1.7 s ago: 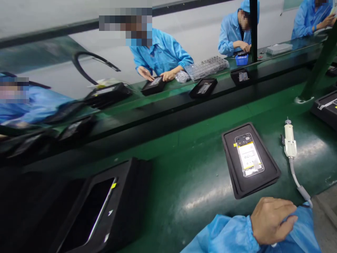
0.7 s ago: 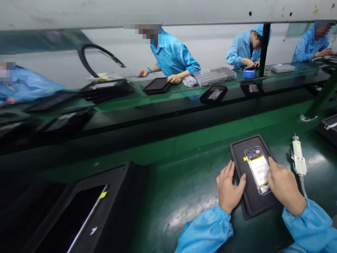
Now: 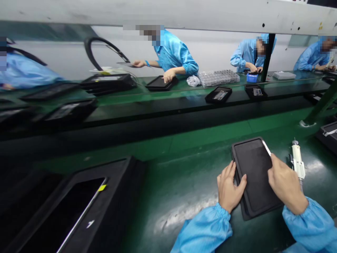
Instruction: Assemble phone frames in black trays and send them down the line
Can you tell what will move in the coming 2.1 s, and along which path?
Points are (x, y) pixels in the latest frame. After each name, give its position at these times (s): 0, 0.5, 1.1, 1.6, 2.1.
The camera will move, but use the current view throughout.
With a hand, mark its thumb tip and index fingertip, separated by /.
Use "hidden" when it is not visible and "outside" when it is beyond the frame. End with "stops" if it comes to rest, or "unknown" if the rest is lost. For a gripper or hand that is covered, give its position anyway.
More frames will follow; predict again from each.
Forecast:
smartphone frame with yellow tab: (269, 153) (259, 169) (263, 163) (182, 178) (36, 234)
black foam tray: (257, 175) (259, 177) (261, 168) (183, 185) (39, 240)
left hand: (243, 175)/(236, 162) (242, 175)/(236, 162) (236, 186)/(231, 163) (144, 226)/(145, 219) outside
right hand: (275, 168)/(270, 156) (275, 165)/(276, 155) (281, 169)/(279, 161) (250, 192)/(248, 177) (255, 195)/(251, 183)

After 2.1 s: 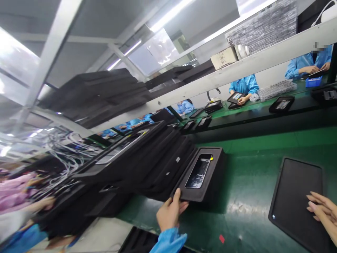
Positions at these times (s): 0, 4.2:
right hand: (313, 207)/(309, 195) outside/(334, 130)

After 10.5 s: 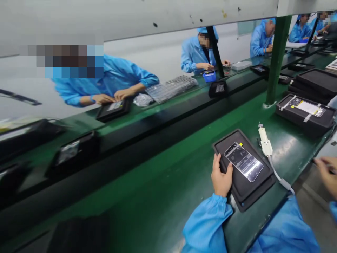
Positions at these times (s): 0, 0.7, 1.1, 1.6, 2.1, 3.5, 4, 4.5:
black foam tray: (243, 165) (243, 165) (243, 165) (243, 165) (243, 165) (222, 177) outside (170, 234)
smartphone frame with yellow tab: (243, 162) (248, 153) (246, 151) (246, 152) (243, 156) (222, 170) outside (171, 227)
left hand: (228, 163)/(219, 154) (226, 163)/(219, 154) (225, 162)/(220, 154) (225, 162)/(219, 155) (224, 163)/(219, 155) (203, 222)/(203, 205) unknown

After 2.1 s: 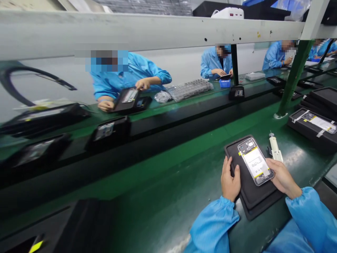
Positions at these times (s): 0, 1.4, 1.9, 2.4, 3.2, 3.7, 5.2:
black foam tray: (252, 173) (235, 178) outside (182, 226) (213, 199) (213, 204) (216, 199)
smartphone frame with yellow tab: (255, 161) (235, 172) outside (182, 220) (217, 202) (215, 208) (217, 190)
left hand: (236, 166)/(231, 157) (218, 218)/(215, 203) unknown
right hand: (264, 160)/(259, 163) (257, 187)/(256, 178) unknown

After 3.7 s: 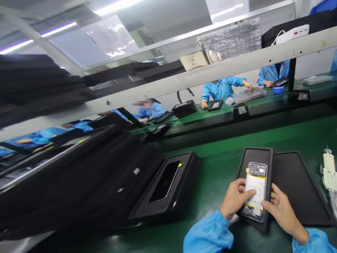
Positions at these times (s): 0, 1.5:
smartphone frame with yellow tab: (255, 191) (257, 178)
left hand: (256, 192)/(251, 186) (234, 192)/(229, 183)
right hand: (260, 202)/(261, 184) (268, 197)/(266, 181)

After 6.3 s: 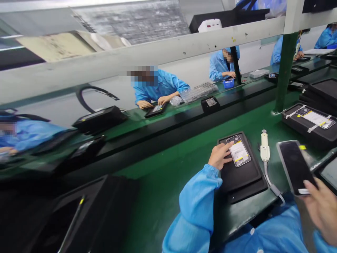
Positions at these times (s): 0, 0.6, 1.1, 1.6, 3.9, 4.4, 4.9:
smartphone frame with yellow tab: (238, 150) (237, 146) (205, 164) (288, 172) hidden hidden hidden
smartphone frame with yellow tab: (296, 167) (262, 161) (239, 154) stops
left hand: (234, 140)/(230, 144) (236, 145)/(234, 143) (209, 159)/(213, 153) (286, 165)/(284, 173) (227, 155)/(224, 153) (224, 160)/(221, 155) (222, 163)/(220, 155)
right hand: (307, 182)/(305, 172) (265, 168)/(265, 167) (244, 157)/(248, 149) (285, 163)/(298, 141) unknown

